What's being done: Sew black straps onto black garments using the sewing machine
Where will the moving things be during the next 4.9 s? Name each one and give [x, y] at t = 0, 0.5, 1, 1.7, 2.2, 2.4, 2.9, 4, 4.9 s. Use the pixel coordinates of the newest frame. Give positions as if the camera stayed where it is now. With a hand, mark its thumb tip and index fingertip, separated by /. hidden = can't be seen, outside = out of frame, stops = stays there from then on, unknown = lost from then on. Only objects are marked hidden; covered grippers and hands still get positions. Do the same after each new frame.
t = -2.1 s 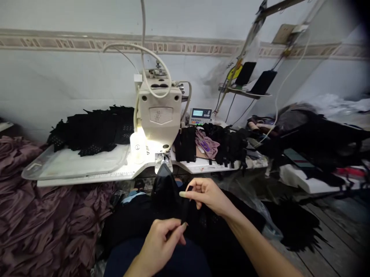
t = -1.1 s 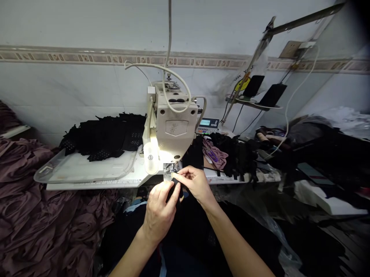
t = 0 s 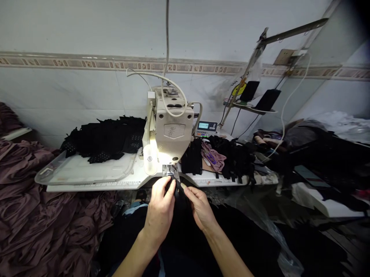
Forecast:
black garment: [179, 215] [169, 209] [178, 220] [184, 219] [184, 213] [178, 210] [167, 209] [182, 234] [180, 218]
black strap: [177, 187] [173, 189] [177, 194] [176, 177] [177, 174] [179, 171] [183, 179] hidden hidden
left hand: [169, 194]/[178, 181] [168, 182]/[164, 192] [175, 206]/[174, 191] [178, 198]/[179, 186] [180, 191]/[179, 177] [166, 197]/[169, 187] [144, 201]/[145, 201] [182, 231]/[182, 235] [175, 199]/[181, 188]
right hand: [184, 186]/[181, 194] [170, 198]/[175, 204] [181, 187]/[181, 185] [175, 166]/[174, 166] [174, 162]/[173, 161] [181, 167]/[178, 169] [183, 191]/[187, 195] [175, 214]/[179, 225] [172, 175]/[173, 182]

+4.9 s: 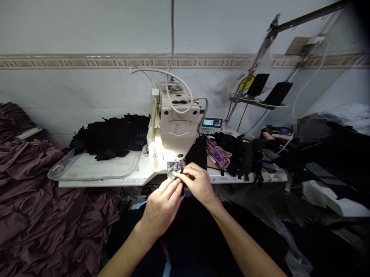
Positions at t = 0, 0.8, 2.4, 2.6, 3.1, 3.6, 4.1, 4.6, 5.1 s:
black garment: [186, 214] [189, 218] [210, 224] [211, 227] [211, 227] hidden hidden hidden hidden
black perforated garment: hidden hidden hidden hidden hidden [210, 238] [221, 228] [173, 233] [178, 235]
left hand: [180, 195]/[186, 184] [186, 194]/[186, 181] [185, 236]/[187, 232] [191, 229]/[194, 221] [190, 247]/[192, 251] [197, 241]/[199, 246] [204, 227]/[207, 229] [170, 226]/[173, 231] [179, 220]/[178, 227]
right hand: [177, 171]/[178, 179] [186, 181]/[181, 182] [255, 217]/[259, 213] [240, 225]/[240, 222] [206, 221]/[205, 218] [209, 239]/[205, 223] [212, 202]/[214, 207] [178, 220]/[177, 215] [176, 222]/[175, 218]

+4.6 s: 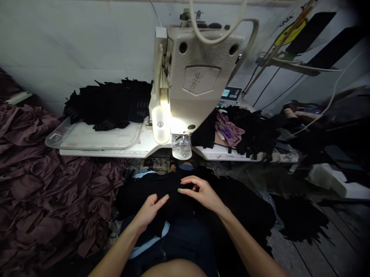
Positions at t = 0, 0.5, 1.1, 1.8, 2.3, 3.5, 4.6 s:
black perforated garment: [173, 202] [178, 204] [182, 186] [189, 188] [192, 183] [181, 175] [192, 195]
left hand: [171, 196]/[173, 199] [180, 192]/[179, 198] [175, 162]/[178, 161] [187, 171]/[191, 159] [192, 167]/[191, 153] [179, 169]/[172, 168] [181, 170]/[194, 159]
right hand: [179, 192]/[178, 186] [177, 194]/[176, 190] [181, 154]/[179, 157] [190, 159]/[184, 149] [199, 155]/[200, 167] [195, 162]/[190, 158] [188, 151]/[190, 151]

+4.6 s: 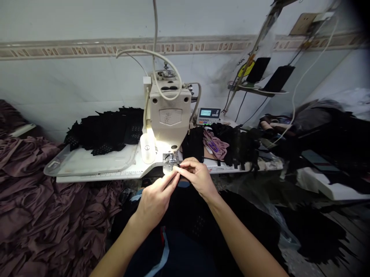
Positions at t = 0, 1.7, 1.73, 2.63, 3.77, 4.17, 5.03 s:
black perforated garment: [186, 212] [173, 193] stops
left hand: [172, 186]/[181, 175] [180, 222]/[187, 218] [181, 223]/[188, 220] [193, 240]/[199, 240] [194, 235]/[202, 233] [204, 206]/[209, 194] unknown
right hand: [176, 168]/[179, 168] [191, 146]/[199, 148] [192, 146]/[199, 148] [237, 182]/[238, 188] [195, 192]/[204, 201] [215, 197]/[217, 210] [234, 148]/[233, 150]

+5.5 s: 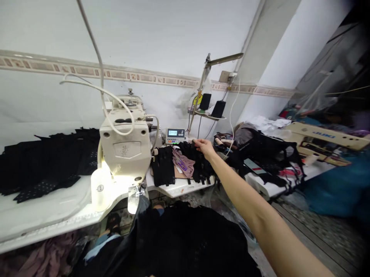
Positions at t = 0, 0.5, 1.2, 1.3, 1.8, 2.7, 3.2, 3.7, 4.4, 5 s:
black perforated garment: [142, 227] [142, 227] [142, 227] [142, 227] [142, 240] [148, 252] [149, 250] [150, 248] [132, 250] [148, 258]
black strap: [194, 145] [193, 182] [164, 241] [162, 243] [157, 250] [141, 224] [145, 211] [145, 212] [138, 217] [148, 219]
right hand: [191, 138]/[194, 143] [193, 179]/[191, 181] [161, 246]/[162, 245] [158, 255]/[157, 245] [163, 259]/[165, 264] [138, 204]/[140, 209] [148, 210]/[144, 224] [148, 211]/[147, 220] [134, 230]/[147, 235] [147, 213]/[150, 212]

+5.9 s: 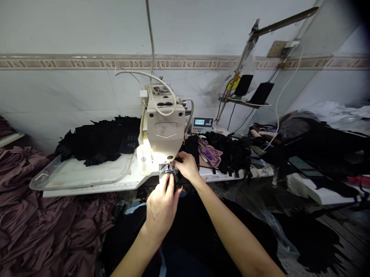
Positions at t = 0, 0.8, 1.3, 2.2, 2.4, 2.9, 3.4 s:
black perforated garment: [182, 214] [171, 208] [175, 222] [179, 214] [180, 212] [175, 205] [175, 205]
black strap: [173, 171] [187, 177] hidden hidden hidden hidden hidden
left hand: [179, 188]/[174, 175] [148, 225]/[143, 227] [153, 210]/[153, 218] [171, 193]/[176, 179] [173, 193]/[175, 177] [165, 225]/[174, 217] [167, 233]/[174, 225]
right hand: [171, 161]/[171, 159] [188, 189]/[194, 191] [194, 209]/[194, 203] [173, 168]/[175, 168] [177, 177]/[175, 184] [180, 158]/[186, 159] [187, 151]/[191, 157]

